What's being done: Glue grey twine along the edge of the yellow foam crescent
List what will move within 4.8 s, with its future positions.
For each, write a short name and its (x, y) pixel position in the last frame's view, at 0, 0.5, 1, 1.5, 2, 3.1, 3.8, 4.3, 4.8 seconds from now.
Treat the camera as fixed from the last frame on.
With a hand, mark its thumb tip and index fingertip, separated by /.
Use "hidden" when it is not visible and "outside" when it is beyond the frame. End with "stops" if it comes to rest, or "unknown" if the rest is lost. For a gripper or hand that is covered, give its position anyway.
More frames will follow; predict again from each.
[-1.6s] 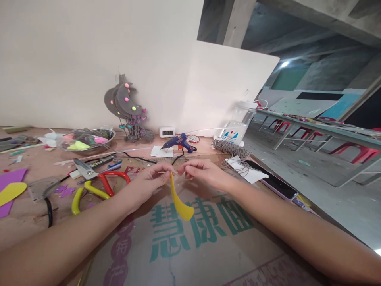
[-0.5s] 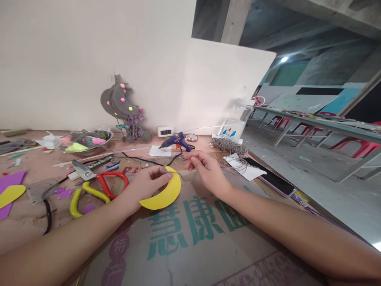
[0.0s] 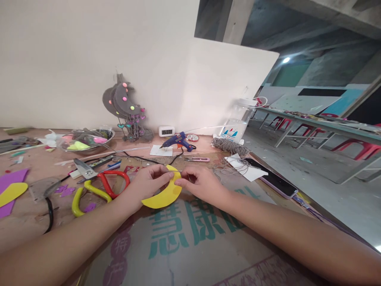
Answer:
blue hot glue gun: (177, 139) (177, 139) (177, 139) (177, 139) (177, 139) (177, 139) (177, 139) (177, 140) (194, 133)
grey twine strand: (177, 180) (179, 174) (181, 174) (177, 181) (192, 173) (187, 174) stops
right hand: (175, 180)/(184, 184) (180, 175)/(181, 184) (188, 167)/(186, 170) (190, 202)/(179, 208) (195, 153)/(190, 157) (206, 199)/(212, 213) (193, 149)/(192, 142) (177, 146)/(181, 143) (191, 143)/(191, 145)

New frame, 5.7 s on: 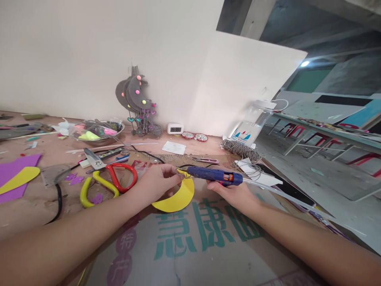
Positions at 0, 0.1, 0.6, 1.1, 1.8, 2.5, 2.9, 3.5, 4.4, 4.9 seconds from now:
yellow foam crescent: (183, 198) (184, 198) (184, 198) (184, 198) (184, 199) (185, 199) (186, 199) (185, 202) (188, 213) (188, 211)
blue hot glue gun: (213, 175) (213, 175) (212, 176) (212, 177) (214, 175) (200, 125) (188, 138) stops
grey twine strand: (189, 179) (190, 179) (189, 179) (190, 179) (190, 178) (197, 173) (199, 172) (188, 179) (192, 174) (189, 175)
left hand: (188, 176)/(180, 181) (187, 176)/(180, 182) (185, 177)/(179, 183) (186, 177)/(180, 183) (187, 177)/(180, 184) (189, 177)/(182, 183) (188, 177)/(182, 184) (189, 180)/(183, 184) (191, 190)/(183, 197) (191, 189)/(183, 196)
right hand: (206, 182)/(211, 182) (205, 183)/(211, 183) (204, 184)/(211, 185) (205, 184)/(212, 184) (207, 180)/(209, 181) (198, 133)/(197, 133) (187, 142)/(191, 144) (192, 177)/(185, 159) (198, 165)/(197, 167) (199, 169)/(188, 159)

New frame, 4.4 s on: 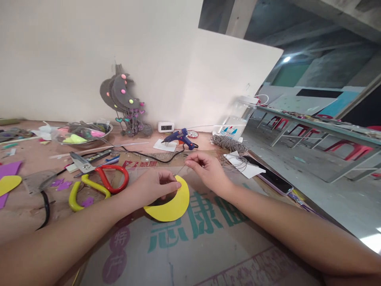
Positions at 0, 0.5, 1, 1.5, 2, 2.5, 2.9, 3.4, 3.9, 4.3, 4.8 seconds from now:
yellow foam crescent: (179, 206) (179, 205) (179, 205) (180, 205) (180, 207) (178, 195) (186, 192) (186, 196) (187, 191) stops
grey twine strand: (182, 169) (179, 171) (176, 175) (178, 174) (178, 175) (179, 171) stops
left hand: (181, 185)/(174, 192) (181, 184)/(174, 191) (181, 184)/(174, 191) (181, 184)/(175, 192) (182, 187)/(175, 195) (180, 174)/(173, 181) (173, 168)/(173, 162) (172, 168)/(175, 167) (171, 167)/(177, 162) (173, 167)/(176, 164) (173, 168)/(175, 160)
right hand: (187, 161)/(186, 162) (187, 164)/(177, 156) (180, 173)/(178, 174) (180, 170)/(181, 176) (180, 172)/(179, 177) (182, 169)/(184, 177) (185, 166)/(192, 177) stops

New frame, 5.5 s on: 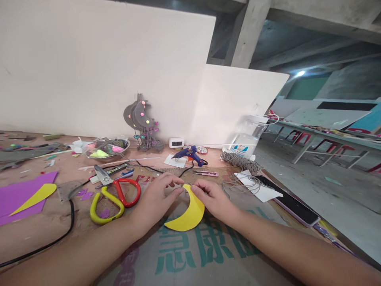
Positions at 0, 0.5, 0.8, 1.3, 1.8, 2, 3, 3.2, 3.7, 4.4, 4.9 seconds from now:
yellow foam crescent: (195, 213) (193, 215) (194, 214) (194, 215) (195, 210) (195, 210) (194, 215) (193, 215) (194, 204) (188, 216) (188, 222)
left hand: (180, 188)/(184, 184) (181, 188)/(183, 186) (180, 187)/(184, 182) (180, 188)/(183, 185) (176, 177)/(175, 184) (175, 178)/(174, 186) (181, 187)/(183, 186) (180, 186)/(184, 182) (183, 188)/(186, 188) (185, 193)/(183, 200) (186, 197)/(185, 205)
right hand: (192, 186)/(197, 197) (191, 188)/(196, 198) (191, 187)/(196, 197) (191, 187)/(197, 197) (193, 184)/(198, 194) (194, 184)/(198, 194) (191, 187)/(197, 197) (191, 186)/(198, 197) (194, 181)/(196, 192) (195, 184)/(194, 181) (190, 190)/(188, 190)

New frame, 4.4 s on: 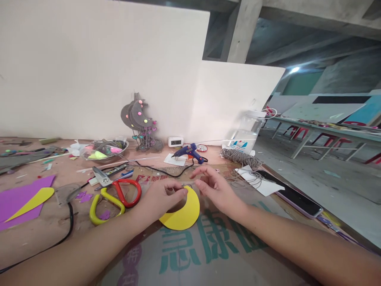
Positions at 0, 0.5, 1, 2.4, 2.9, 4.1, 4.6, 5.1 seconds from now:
left hand: (186, 190)/(184, 198) (187, 194)/(187, 202) (189, 197)/(187, 206) (181, 184)/(187, 179) (181, 184)/(186, 180) (182, 185)/(183, 184) (180, 182)/(185, 176) (185, 186)/(185, 185)
right hand: (196, 180)/(194, 178) (191, 187)/(189, 187) (192, 185)/(190, 188) (192, 182)/(197, 193) stops

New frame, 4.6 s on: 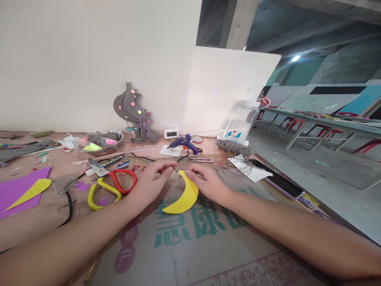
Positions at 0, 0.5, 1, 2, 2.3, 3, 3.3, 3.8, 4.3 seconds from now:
yellow foam crescent: (188, 197) (187, 195) (183, 198) (184, 202) (183, 200) (181, 194) (189, 194) (188, 198) (188, 197)
left hand: (173, 169)/(178, 164) (178, 172)/(178, 172) (180, 176)/(177, 185) (182, 180)/(178, 188) (181, 179)/(178, 187) (178, 173)/(176, 179) (177, 171)/(180, 172) (177, 169)/(177, 174) (174, 168)/(177, 174)
right hand: (186, 171)/(191, 180) (186, 170)/(190, 180) (188, 166)/(188, 168) (184, 171)/(186, 175) (183, 172)/(185, 176) (185, 172)/(186, 178) (187, 169)/(191, 178) (186, 171)/(191, 181) (184, 172)/(191, 182)

